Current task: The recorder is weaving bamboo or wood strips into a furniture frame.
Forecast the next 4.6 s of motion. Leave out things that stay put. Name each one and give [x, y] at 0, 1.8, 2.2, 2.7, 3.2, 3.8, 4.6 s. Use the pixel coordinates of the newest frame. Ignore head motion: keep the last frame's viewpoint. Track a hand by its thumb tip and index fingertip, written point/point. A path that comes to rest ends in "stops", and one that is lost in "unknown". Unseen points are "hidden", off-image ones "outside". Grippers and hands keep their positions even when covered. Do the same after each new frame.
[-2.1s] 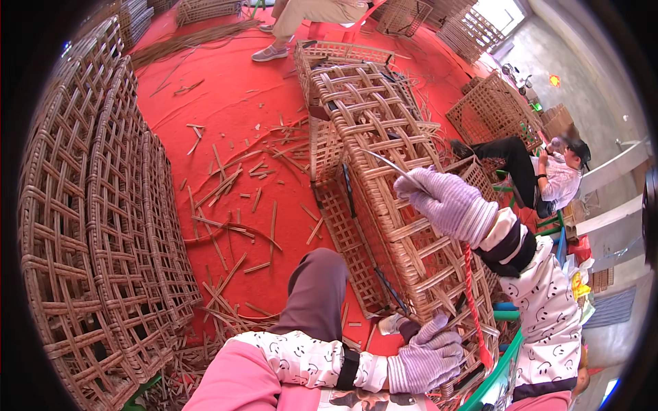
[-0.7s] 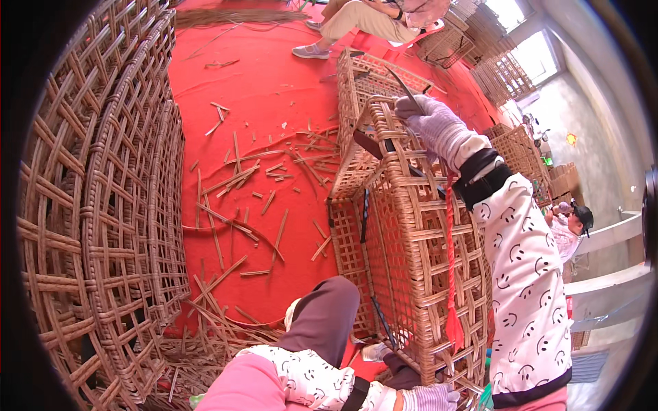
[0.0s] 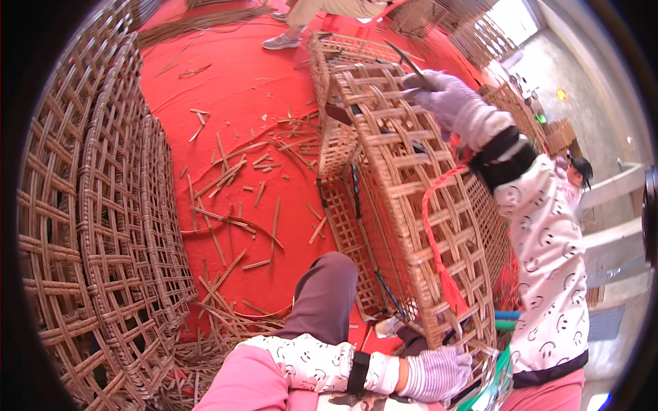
woven wicker furniture frame: [416, 211] [475, 277] [473, 271] [475, 271] [476, 275] [482, 288] [498, 335]
curved metal weaving tool with red cord: [411, 67] [486, 315] [486, 309] [489, 309] [491, 311] [492, 318] outside
left hand: [449, 391]/[455, 377] [452, 353]/[472, 335] [454, 352]/[469, 331] [456, 354]/[473, 332] [454, 353]/[474, 332] [466, 347]/[482, 338] [494, 342]/[494, 339]
right hand: [410, 96]/[402, 86] [479, 336]/[477, 335] [479, 334]/[478, 333] [481, 332]/[481, 333] [482, 332]/[480, 332] [481, 337]/[479, 338] outside

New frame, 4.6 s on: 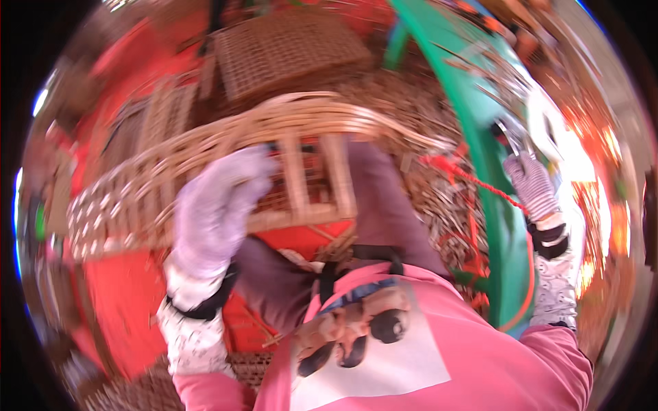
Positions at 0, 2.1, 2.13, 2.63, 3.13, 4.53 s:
woven wicker furniture frame: [247, 170] [244, 239] [242, 237] [249, 239] [264, 240] [236, 238]
curved metal weaving tool with red cord: [511, 144] hidden hidden hidden hidden [517, 258]
left hand: [255, 183]/[256, 174] [376, 260]/[374, 254] [378, 260]/[376, 255] [401, 291]/[401, 278] [384, 282]/[387, 268] [344, 240]/[330, 225]
right hand: [509, 163]/[513, 167] [412, 193]/[409, 191] [420, 204]/[420, 203] [376, 208]/[361, 202] [406, 251]/[404, 246] [367, 239]/[363, 233]

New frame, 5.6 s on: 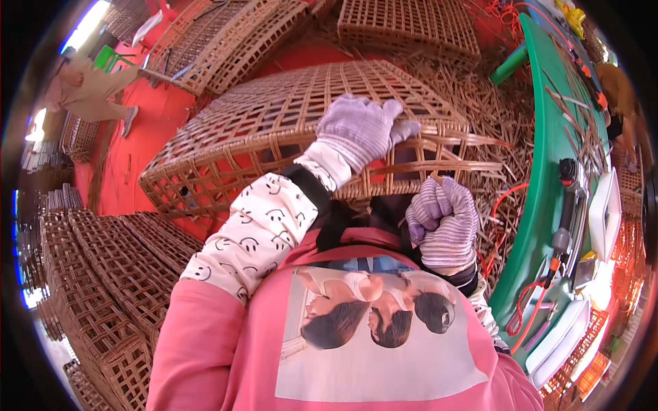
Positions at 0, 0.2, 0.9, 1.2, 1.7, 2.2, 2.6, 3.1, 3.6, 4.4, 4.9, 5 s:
woven wicker furniture frame: [303, 134] [310, 139] [327, 140] [326, 139] [337, 127] [340, 138] [339, 139] [337, 129] [333, 129] [332, 125] [338, 117] [338, 115]
left hand: [414, 128]/[388, 111] [420, 127]/[396, 111] [415, 180]/[438, 173] [405, 136]/[419, 130] [351, 166]/[352, 150] [416, 177]/[402, 175] [412, 167]/[403, 159] [417, 157]/[414, 154] [418, 157]/[411, 149] [422, 155]/[409, 147] stops
right hand: [453, 178]/[450, 212] [456, 194]/[453, 226] [403, 220]/[402, 221] [406, 223]/[407, 223] [395, 214]/[395, 213] [395, 221]/[394, 217] [422, 214]/[419, 207] [422, 209]/[416, 209] [423, 188]/[419, 168] [477, 237]/[476, 225] [584, 301]/[591, 291] [597, 309]/[605, 299]

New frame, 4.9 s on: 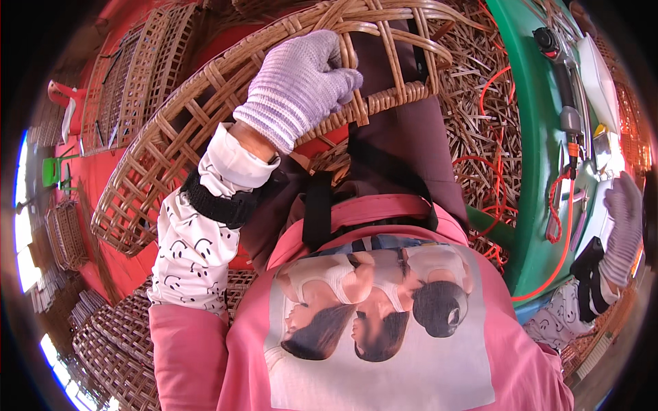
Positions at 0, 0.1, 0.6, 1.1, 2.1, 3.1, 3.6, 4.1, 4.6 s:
woven wicker furniture frame: [242, 92] [242, 90] [243, 94] [242, 91] [248, 100] [170, 27] outside outside outside
left hand: [361, 76]/[346, 73] [360, 79]/[345, 74] [364, 80]/[347, 71] [354, 78]/[344, 71] [356, 78]/[339, 71] outside outside outside outside
right hand: [619, 189]/[621, 175] [634, 198]/[637, 183] [580, 210]/[580, 202] [570, 207]/[574, 199] [406, 95]/[422, 78] outside [405, 134]/[417, 52] [350, 71]/outside [352, 68]/outside

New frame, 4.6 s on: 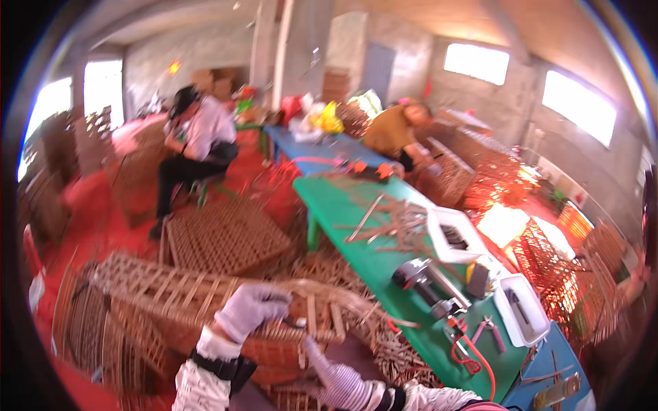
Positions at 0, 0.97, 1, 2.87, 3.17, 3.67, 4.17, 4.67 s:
woven wicker furniture frame: [216, 313] [218, 325] [219, 324] [220, 323] [213, 323] [222, 323] [218, 327] [218, 333]
left hand: [286, 309]/[288, 299] [271, 315]/[273, 310] [271, 315]/[273, 310] [282, 318]/[285, 306] [277, 321]/[280, 311] [275, 324]/[277, 315] [273, 326]/[274, 319] [265, 337]/[267, 326]
right hand: [307, 382]/[306, 339] [295, 391]/[294, 346] [295, 391]/[293, 346] [292, 401]/[282, 364] outside/[322, 391] [333, 367]/[344, 335] [335, 352]/[328, 328] [327, 353]/[321, 328]

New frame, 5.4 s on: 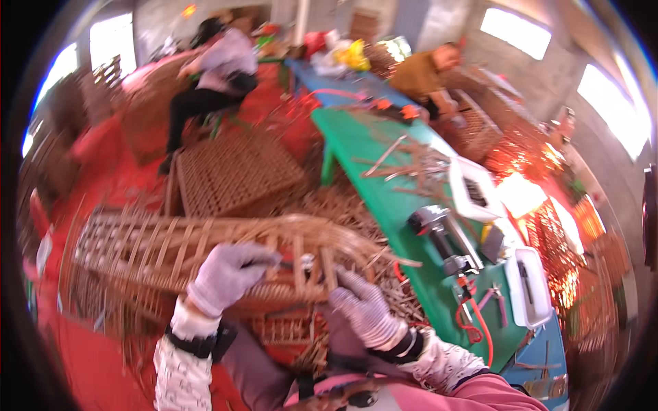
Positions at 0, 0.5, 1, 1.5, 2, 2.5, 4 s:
woven wicker furniture frame: [211, 267] [217, 257] [203, 266] [204, 258] [206, 253] [206, 246] [208, 265]
left hand: [263, 271]/[274, 261] [265, 258]/[267, 248] [269, 251]/[269, 245] [271, 233]/[275, 229] [272, 227]/[274, 223] [267, 219]/[270, 219] [262, 281]/[256, 280]
right hand: [332, 291]/[332, 265] [330, 285]/[325, 260] [322, 313]/[323, 304] [286, 309]/[282, 267] [288, 289]/[284, 254] [280, 274]/[280, 247] [341, 343]/[336, 326]

